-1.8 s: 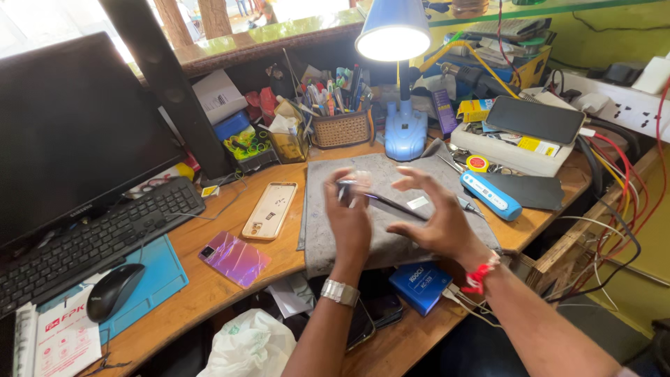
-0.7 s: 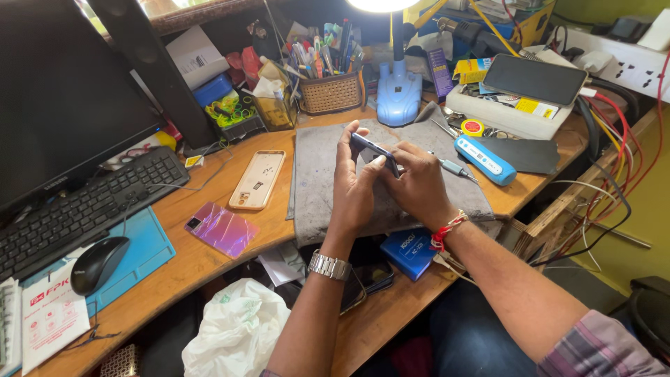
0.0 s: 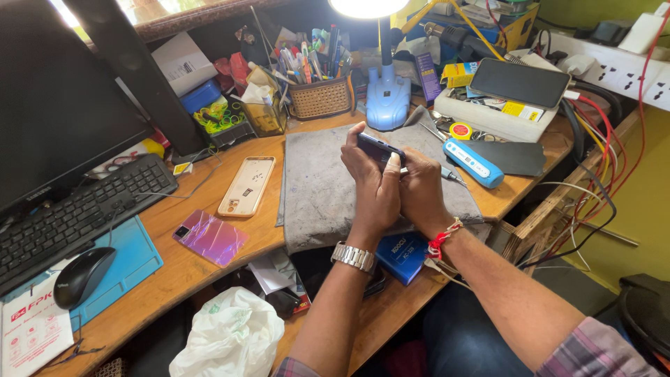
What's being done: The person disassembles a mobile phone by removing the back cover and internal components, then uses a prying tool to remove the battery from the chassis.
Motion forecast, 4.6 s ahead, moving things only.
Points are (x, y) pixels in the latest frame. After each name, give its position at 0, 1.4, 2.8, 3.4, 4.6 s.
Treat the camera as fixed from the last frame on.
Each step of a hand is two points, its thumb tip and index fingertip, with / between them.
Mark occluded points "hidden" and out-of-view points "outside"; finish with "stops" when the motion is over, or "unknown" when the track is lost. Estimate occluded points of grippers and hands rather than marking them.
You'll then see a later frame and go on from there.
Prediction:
dark smartphone with exposed battery: (379, 149) (412, 258) (428, 273) (430, 249) (347, 152)
thin dark phone frame: (381, 145) (416, 256) (431, 268) (442, 237) (347, 149)
left hand: (395, 156)/(360, 124) (434, 280)/(383, 207) (447, 289)/(415, 230) (443, 311)/(392, 222) (342, 151)/(303, 138)
right hand: (385, 163)/(388, 160) (413, 261)/(413, 230) (425, 280)/(426, 256) (440, 294)/(489, 236) (367, 158)/(369, 147)

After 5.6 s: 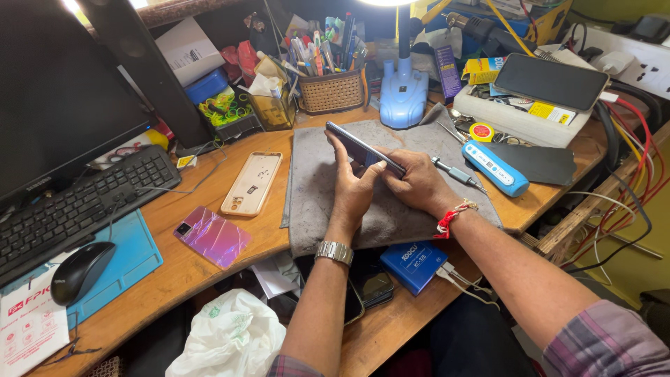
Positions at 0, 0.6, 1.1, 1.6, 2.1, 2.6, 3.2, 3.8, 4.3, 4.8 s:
dark smartphone with exposed battery: (364, 150) (393, 153) (395, 149) (397, 148) (396, 149) (392, 148) (386, 147) (389, 152) (426, 153) (428, 158)
thin dark phone frame: (366, 147) (395, 144) (396, 143) (398, 142) (397, 142) (394, 141) (386, 140) (389, 144) (432, 149) (433, 156)
left hand: (382, 167)/(327, 131) (412, 160)/(374, 113) (405, 156)/(378, 113) (406, 155)/(380, 112) (405, 156)/(383, 117) (399, 150)/(383, 121) (378, 143)/(369, 114) (363, 134)/(380, 133) (426, 138)/(425, 123) (424, 142)/(423, 138)
right hand: (384, 172)/(373, 149) (390, 167)/(388, 159) (389, 169)/(391, 161) (388, 169)/(387, 161) (388, 169)/(388, 161) (390, 170)/(396, 165) (387, 169)/(385, 153) (386, 168)/(386, 156) (389, 177)/(393, 153) (388, 168)/(391, 152)

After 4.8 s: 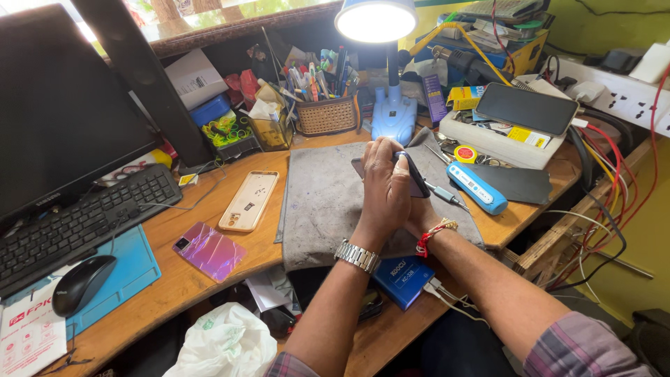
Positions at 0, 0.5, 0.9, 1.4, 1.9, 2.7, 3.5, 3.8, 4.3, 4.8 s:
dark smartphone with exposed battery: (411, 176) (414, 181) (339, 150) (368, 166) (362, 157) (365, 163) (359, 166) (357, 164) (358, 158) (368, 156)
thin dark phone frame: (416, 174) (418, 183) (338, 136) (371, 164) (363, 152) (368, 159) (362, 161) (360, 160) (363, 154) (373, 154)
left hand: (403, 161)/(403, 157) (402, 169)/(404, 168) (397, 170)/(390, 158) (382, 173)/(359, 128) (380, 172)/(346, 127) (379, 167)/(338, 135) (377, 182)/(335, 139) (377, 186)/(338, 136) (378, 179)/(340, 134) (383, 173)/(350, 120)
right hand: (377, 186)/(380, 170) (380, 192)/(384, 176) (395, 162)/(382, 153) (390, 171)/(370, 168) (388, 167)/(371, 157) (395, 188)/(372, 159) (384, 192)/(372, 169) (381, 188)/(373, 173) (382, 184)/(376, 169) (385, 183)/(379, 166)

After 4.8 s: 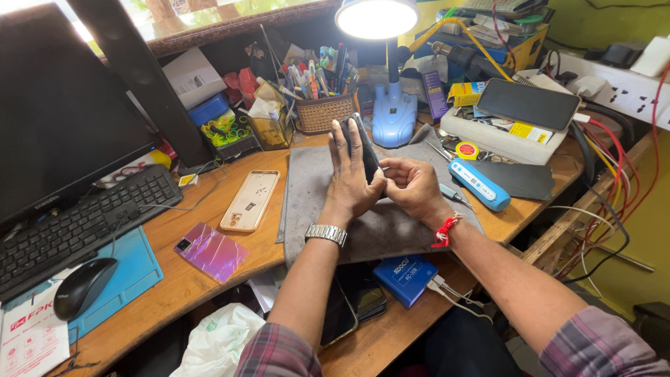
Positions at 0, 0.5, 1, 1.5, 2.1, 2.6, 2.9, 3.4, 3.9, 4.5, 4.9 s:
dark smartphone with exposed battery: (366, 155) (365, 158) (368, 167) (366, 174) (361, 173) (357, 179) (355, 179) (350, 166) (352, 159) (380, 165) (390, 167)
thin dark phone frame: (372, 153) (371, 154) (373, 163) (372, 168) (367, 168) (364, 170) (363, 170) (358, 164) (357, 154) (388, 160) (400, 163)
left hand: (382, 172)/(348, 119) (375, 162)/(344, 114) (369, 153)/(347, 115) (358, 142)/(341, 121) (344, 126)/(338, 130) (339, 128)/(334, 140) (332, 126)/(334, 141) (333, 140)/(329, 117) (366, 163)/(347, 147) (400, 171)/(380, 142) (412, 179)/(388, 137)
right hand: (383, 182)/(377, 165) (383, 183)/(377, 166) (384, 187)/(376, 166) (383, 187)/(373, 167) (379, 192)/(371, 171) (378, 203)/(361, 182) (380, 204)/(367, 186) (375, 196)/(368, 179) (373, 194)/(370, 174) (397, 162)/(385, 146) (408, 170)/(390, 145)

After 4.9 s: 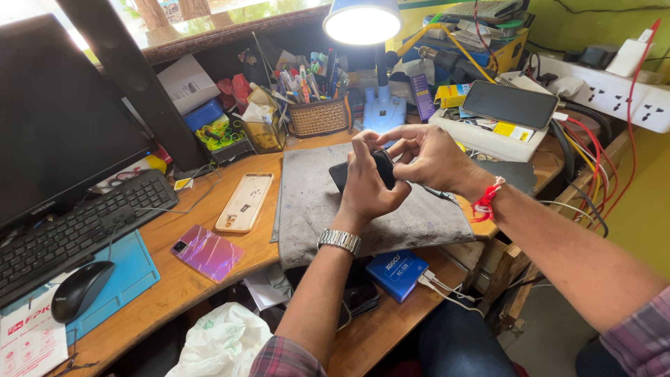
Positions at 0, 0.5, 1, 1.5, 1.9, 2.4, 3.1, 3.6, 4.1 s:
dark smartphone with exposed battery: (379, 168) (388, 191) (362, 183) (363, 190) (361, 190) (362, 189) stops
thin dark phone frame: (388, 164) (402, 182) (364, 176) (365, 184) stops
left hand: (401, 179)/(376, 139) (416, 210)/(393, 164) (356, 163)/(327, 159) (370, 178)/(332, 163) (369, 179)/(332, 163) (372, 181)/(333, 160) (364, 175)/(333, 160) stops
right hand: (397, 171)/(379, 147) (418, 192)/(405, 176) (406, 194)/(397, 181) (409, 200)/(394, 191) (407, 202)/(394, 195) (405, 204)/(392, 191) (392, 193)/(383, 185) (389, 189)/(378, 178) (378, 182)/(366, 177)

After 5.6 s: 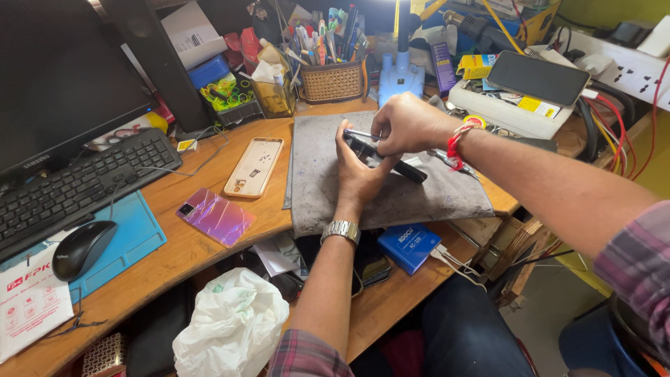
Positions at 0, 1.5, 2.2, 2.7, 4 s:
dark smartphone with exposed battery: (383, 157) (376, 165) (378, 145) (366, 155) (368, 157)
thin dark phone frame: (372, 138) (446, 164) (446, 164) (446, 164) hidden
left hand: (399, 157)/(344, 124) (353, 144)/(351, 126) (334, 135)/(383, 135) (318, 138)/(374, 132) (327, 136)/(375, 134)
right hand: (385, 149)/(379, 139) (399, 188)/(394, 146) (372, 107)/(377, 81) (392, 124)/(395, 123) (383, 165)/(370, 144)

